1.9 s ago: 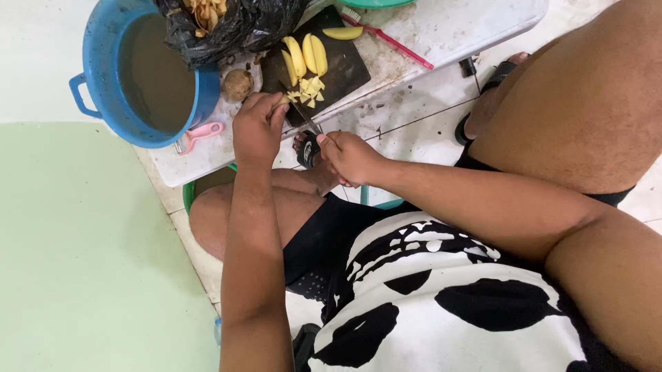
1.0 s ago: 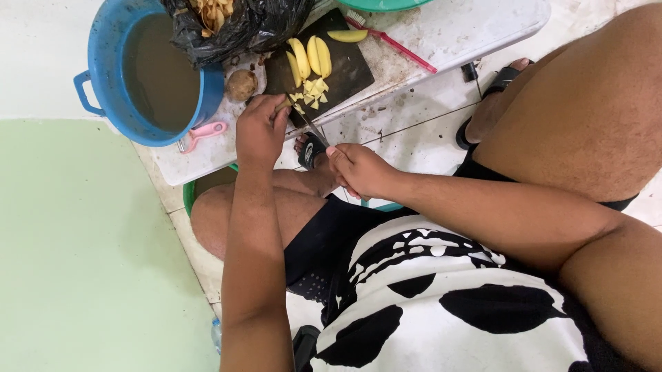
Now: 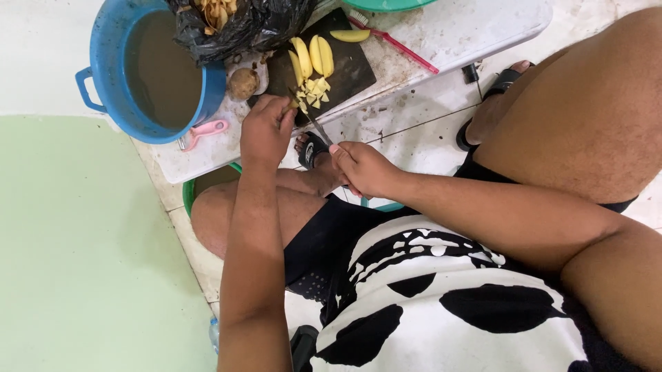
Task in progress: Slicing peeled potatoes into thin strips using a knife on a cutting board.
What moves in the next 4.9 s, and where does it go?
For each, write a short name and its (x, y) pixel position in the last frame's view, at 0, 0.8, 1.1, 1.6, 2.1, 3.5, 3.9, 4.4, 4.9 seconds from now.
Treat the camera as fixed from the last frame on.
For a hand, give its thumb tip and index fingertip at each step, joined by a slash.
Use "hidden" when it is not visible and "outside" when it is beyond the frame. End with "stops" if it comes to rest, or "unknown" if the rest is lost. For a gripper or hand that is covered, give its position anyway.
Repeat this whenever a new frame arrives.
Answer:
kitchen knife: (325, 136) (321, 127) (327, 136) (321, 132) (322, 124) (320, 135) (312, 124) (318, 117) (318, 133)
right hand: (343, 151)/(337, 171) (335, 140)/(331, 160) (345, 150)/(339, 169) (338, 149)/(332, 166) (336, 140)/(333, 160) (336, 148)/(332, 167) (328, 141)/(327, 159) (333, 131)/(330, 154) (337, 148)/(333, 168)

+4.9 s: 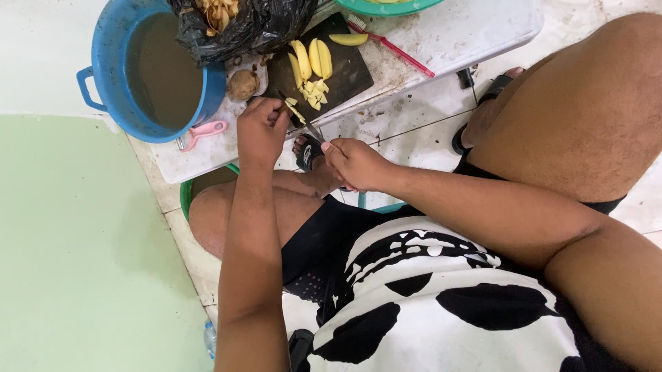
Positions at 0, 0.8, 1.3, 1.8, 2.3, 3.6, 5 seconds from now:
kitchen knife: (317, 134) (320, 123) (317, 132) (311, 121) (320, 132) stops
right hand: (335, 149)/(330, 169) (334, 135)/(331, 156) (333, 145)/(332, 167) (327, 136)/(324, 155) (336, 145)/(335, 166) stops

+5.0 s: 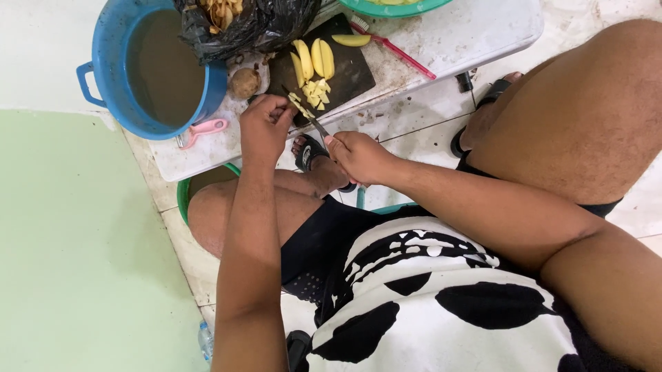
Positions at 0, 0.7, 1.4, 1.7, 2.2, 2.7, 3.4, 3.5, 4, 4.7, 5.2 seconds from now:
kitchen knife: (321, 129) (315, 122) (320, 130) (318, 130) (312, 118) (318, 129) (312, 120) (314, 122) (316, 129) (305, 116) (306, 115)
right hand: (338, 142)/(336, 163) (331, 137)/(329, 157) (335, 142)/(335, 163) (331, 141)/(334, 163) (329, 133)/(325, 152) (333, 141)/(334, 162) (326, 132)/(327, 153) (328, 134)/(329, 156) (330, 140)/(333, 163) (318, 127)/(319, 148) (323, 125)/(321, 148)

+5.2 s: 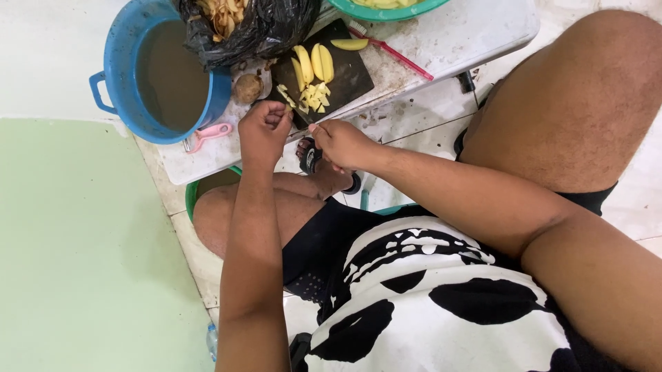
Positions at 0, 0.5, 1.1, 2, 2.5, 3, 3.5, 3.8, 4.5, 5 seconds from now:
right hand: (322, 128)/(321, 150) (324, 141)/(326, 161) (320, 136)/(317, 155) (329, 141)/(328, 160) (330, 139)/(326, 159) (328, 128)/(328, 151) (328, 140)/(326, 160) (328, 138)/(327, 158) (328, 128)/(327, 150) (331, 135)/(329, 155)

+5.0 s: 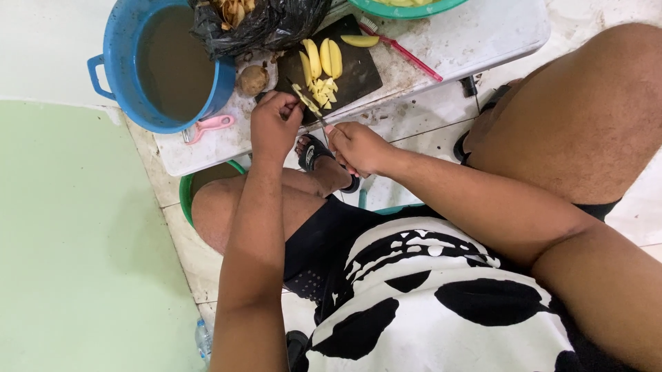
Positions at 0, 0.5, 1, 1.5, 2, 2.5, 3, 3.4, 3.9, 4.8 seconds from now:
left hand: (298, 108)/(299, 108) (298, 110)/(297, 113) (298, 109)/(298, 110) (297, 111)/(297, 110) (299, 112)/(298, 110) (300, 111)/(298, 110) (298, 112)/(297, 113) (298, 112)/(297, 112) (297, 113)/(296, 111) (326, 123)/(319, 94)
right hand: (337, 133)/(334, 153) (337, 141)/(334, 161) (334, 134)/(328, 150) (339, 140)/(333, 158) (332, 132)/(328, 152) (339, 133)/(335, 152) (333, 136)/(330, 158) (333, 137)/(330, 158) (327, 133)/(325, 152) (333, 129)/(343, 118)

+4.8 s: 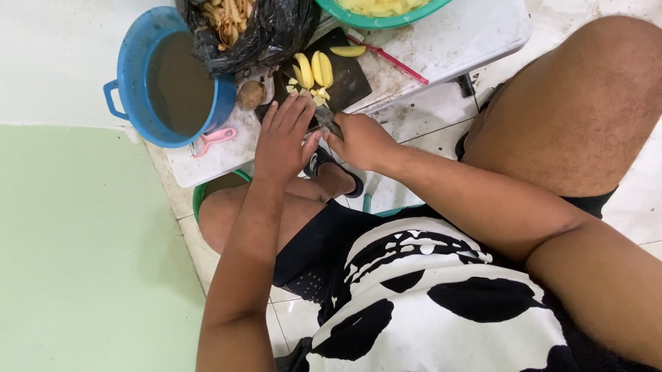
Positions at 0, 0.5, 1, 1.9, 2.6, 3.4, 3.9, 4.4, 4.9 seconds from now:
kitchen knife: (327, 120) (330, 118) (331, 115) (350, 105) (325, 141) (331, 109) (328, 116) (322, 142) (322, 144)
left hand: (322, 129)/(314, 102) (318, 117)/(311, 79) (332, 125)/(320, 86) (316, 115)/(302, 108) (295, 113)/(291, 104) (323, 106)/(308, 109) (319, 109)/(296, 96) (297, 120)/(292, 124) (292, 121)/(293, 125)
right hand: (328, 135)/(339, 124) (337, 135)/(345, 123) (341, 135)/(349, 123) (361, 128)/(373, 126) (338, 157)/(346, 174) (342, 129)/(347, 149) (340, 134)/(341, 154) (334, 155)/(340, 177) (335, 157)/(340, 180)

